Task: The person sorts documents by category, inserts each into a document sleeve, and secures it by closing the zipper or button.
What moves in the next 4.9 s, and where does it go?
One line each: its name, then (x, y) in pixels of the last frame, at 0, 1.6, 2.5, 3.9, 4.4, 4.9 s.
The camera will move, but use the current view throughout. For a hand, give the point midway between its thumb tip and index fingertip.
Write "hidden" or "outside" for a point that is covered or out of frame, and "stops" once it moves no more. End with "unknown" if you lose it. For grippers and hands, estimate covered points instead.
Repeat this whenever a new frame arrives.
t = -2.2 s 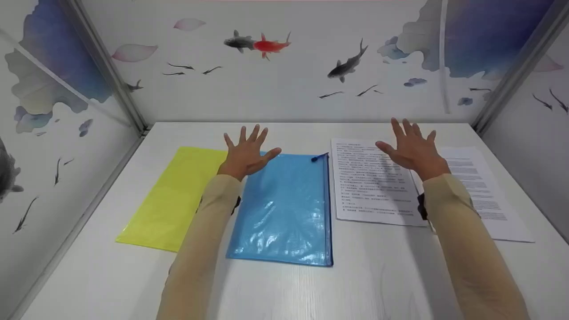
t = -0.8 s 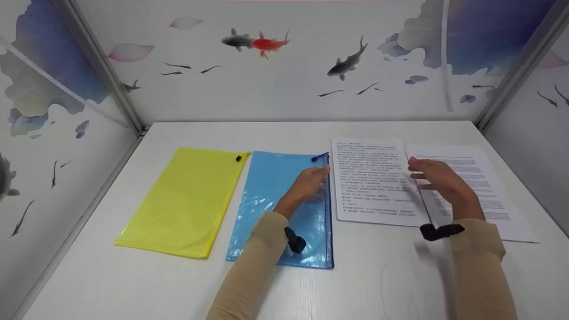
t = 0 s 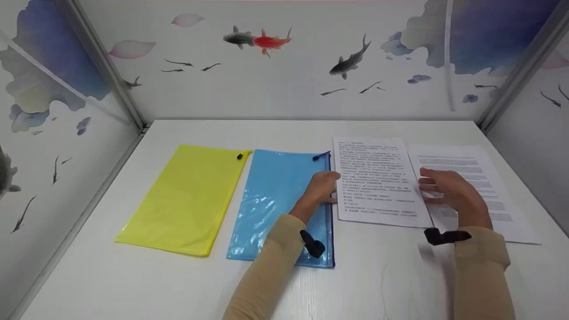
stack of Chinese text documents: (377, 180) (373, 184) (374, 178) (379, 174) (385, 168) (383, 168)

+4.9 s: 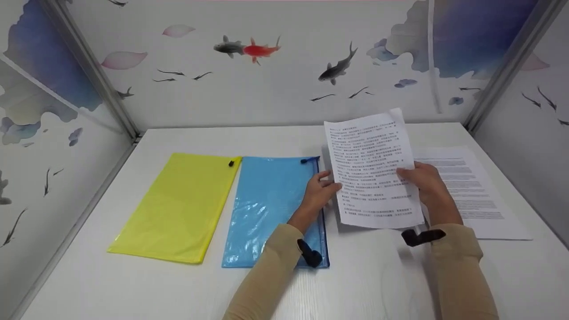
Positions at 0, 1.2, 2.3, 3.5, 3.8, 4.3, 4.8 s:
stack of Chinese text documents: (373, 171) (359, 160) (359, 165) (367, 159) (378, 153) stops
left hand: (340, 178) (332, 173) (330, 172) (327, 173) (324, 180) (320, 196) (320, 203)
right hand: (399, 168) (390, 168) (386, 166) (401, 163) (412, 160) stops

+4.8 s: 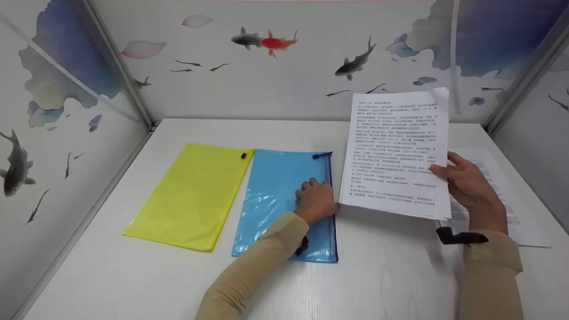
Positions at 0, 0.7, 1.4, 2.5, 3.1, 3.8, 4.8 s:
stack of Chinese text documents: (397, 153) (397, 152) (396, 152) (380, 159) (374, 172) (374, 176) (370, 167)
blue zipper document sleeve: (288, 202) (286, 201) (286, 204) (279, 192) stops
left hand: (335, 199) (332, 197) (325, 191) (314, 171) (312, 170) (314, 172) (315, 174)
right hand: (433, 160) (434, 159) (433, 159) (418, 160) (412, 167) (409, 168) (409, 162)

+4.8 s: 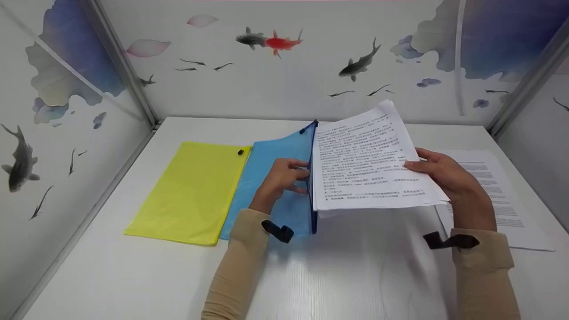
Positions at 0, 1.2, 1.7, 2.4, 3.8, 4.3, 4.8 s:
stack of Chinese text documents: (367, 164) (361, 163) (358, 163) (358, 166) (347, 168) (330, 174) (328, 173)
right hand: (406, 159) (397, 161) (394, 163) (395, 159) (383, 160) (370, 162) (375, 158)

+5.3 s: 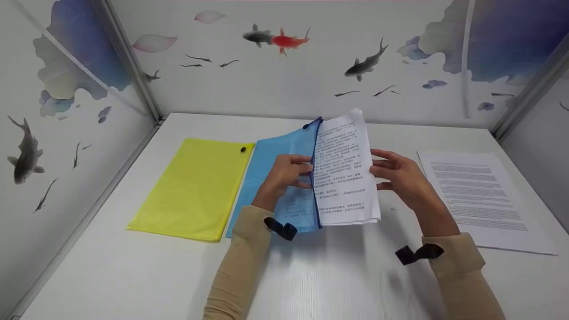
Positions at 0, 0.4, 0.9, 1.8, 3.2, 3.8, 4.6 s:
stack of Chinese text documents: (326, 174) (320, 175) (321, 176) (322, 176) (318, 175) (319, 174) (290, 178)
right hand: (373, 160) (365, 162) (356, 163) (330, 165) (324, 166) (329, 158) (329, 122)

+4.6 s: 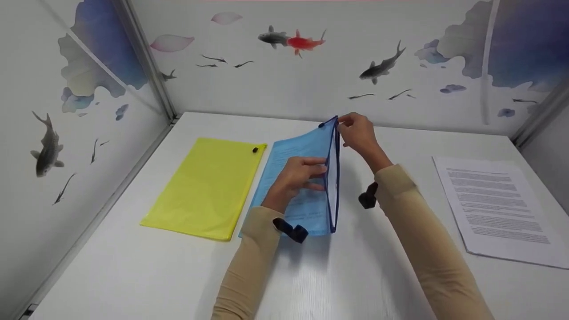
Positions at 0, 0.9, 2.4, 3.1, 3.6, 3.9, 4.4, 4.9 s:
left hand: (332, 166) (334, 169) (344, 195) (333, 141) (333, 144) (338, 149) (343, 155) (347, 159)

